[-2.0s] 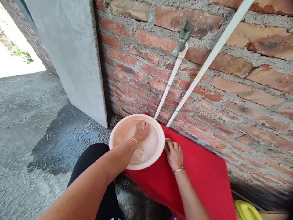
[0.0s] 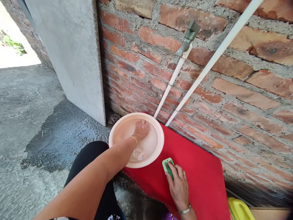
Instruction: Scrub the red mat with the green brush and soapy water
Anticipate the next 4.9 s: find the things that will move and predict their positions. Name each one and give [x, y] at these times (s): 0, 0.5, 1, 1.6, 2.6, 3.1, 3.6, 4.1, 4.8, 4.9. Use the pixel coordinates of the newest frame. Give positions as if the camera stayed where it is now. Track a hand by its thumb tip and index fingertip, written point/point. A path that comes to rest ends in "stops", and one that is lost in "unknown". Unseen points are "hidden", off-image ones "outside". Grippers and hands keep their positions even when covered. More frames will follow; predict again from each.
green scrub brush: [169, 168] [183, 140] [206, 189] [193, 165] [191, 164] [167, 179] [171, 141] [179, 179] [178, 140] [192, 145]
right hand: [168, 172]/[167, 162] [182, 140]/[185, 137] [199, 190]/[205, 181] [190, 164]/[194, 160] [189, 162]/[192, 158] [166, 184]/[166, 173] [170, 142]/[172, 138] [176, 183]/[178, 171] [177, 141]/[179, 137] [190, 145]/[193, 142]

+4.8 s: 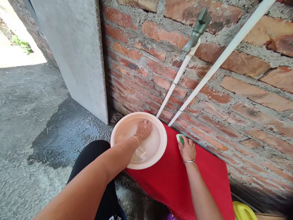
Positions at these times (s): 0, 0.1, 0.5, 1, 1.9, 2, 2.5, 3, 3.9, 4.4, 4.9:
green scrub brush: [181, 141] [196, 147] [212, 190] [209, 184] [222, 212] [214, 214] [202, 184] [188, 193] [200, 187] [190, 164] [178, 174]
right hand: [180, 142]/[182, 137] [194, 147]/[197, 144] [208, 186]/[213, 180] [208, 183]/[211, 177] [219, 205]/[224, 199] [211, 206]/[214, 198] [200, 181]/[202, 175] [188, 189]/[189, 179] [194, 190]/[196, 181] [187, 168]/[187, 160] [175, 176]/[175, 167]

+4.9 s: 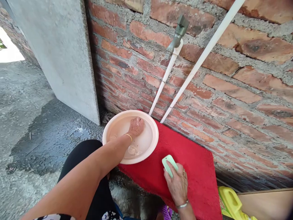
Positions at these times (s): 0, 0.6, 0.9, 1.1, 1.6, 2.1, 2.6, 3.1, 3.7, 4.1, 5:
green scrub brush: [170, 166] [191, 172] [167, 159] [167, 152] [190, 166] [187, 165] [166, 171] [190, 163] [163, 157] [194, 176] [195, 168]
right hand: [167, 168]/[167, 160] [186, 172]/[189, 166] [165, 162]/[163, 155] [166, 155]/[165, 148] [193, 161]/[189, 158] [187, 164]/[193, 161] [164, 174]/[167, 163] [187, 162]/[195, 158] [163, 159]/[166, 151] [192, 173]/[199, 169] [192, 166]/[199, 163]

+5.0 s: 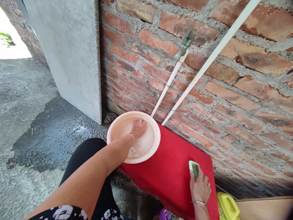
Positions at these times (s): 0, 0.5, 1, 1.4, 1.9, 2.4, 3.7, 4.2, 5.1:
green scrub brush: [195, 171] [161, 170] [180, 142] [191, 172] [160, 149] [196, 150] [164, 166] [162, 136] [197, 159]
right hand: [192, 169]/[198, 167] [160, 174]/[162, 164] [179, 143]/[181, 139] [190, 175]/[192, 166] [157, 151]/[154, 144] [195, 149]/[197, 145] [164, 172]/[161, 163] [160, 140]/[159, 133] [195, 157]/[199, 155]

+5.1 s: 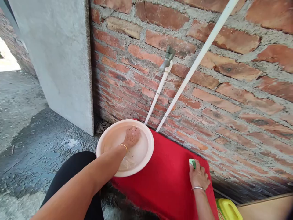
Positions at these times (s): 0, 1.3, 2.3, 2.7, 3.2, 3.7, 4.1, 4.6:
green scrub brush: [193, 165] [190, 162] [174, 171] [201, 177] [173, 188] [195, 167] [199, 195] [188, 184]
right hand: [191, 163]/[195, 160] [188, 162]/[193, 158] [172, 178]/[171, 168] [200, 176]/[204, 173] [172, 193]/[172, 181] [194, 168]/[196, 163] [197, 196]/[199, 189] [187, 186]/[189, 179]

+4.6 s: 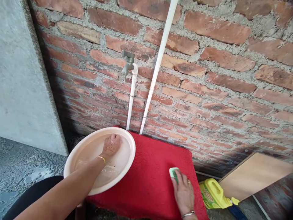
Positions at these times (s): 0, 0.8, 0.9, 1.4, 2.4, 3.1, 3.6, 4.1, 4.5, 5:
green scrub brush: [175, 176] [157, 180] [175, 176] [140, 188] [164, 158] [169, 166] [163, 164] [157, 164] [136, 179] [152, 180]
right hand: [174, 179]/[175, 171] [159, 186]/[157, 176] [175, 180]/[175, 173] [146, 192]/[138, 184] [165, 163]/[164, 155] [168, 172]/[169, 164] [161, 168]/[162, 161] [157, 169]/[156, 162] [137, 184]/[134, 174] [151, 185]/[151, 175]

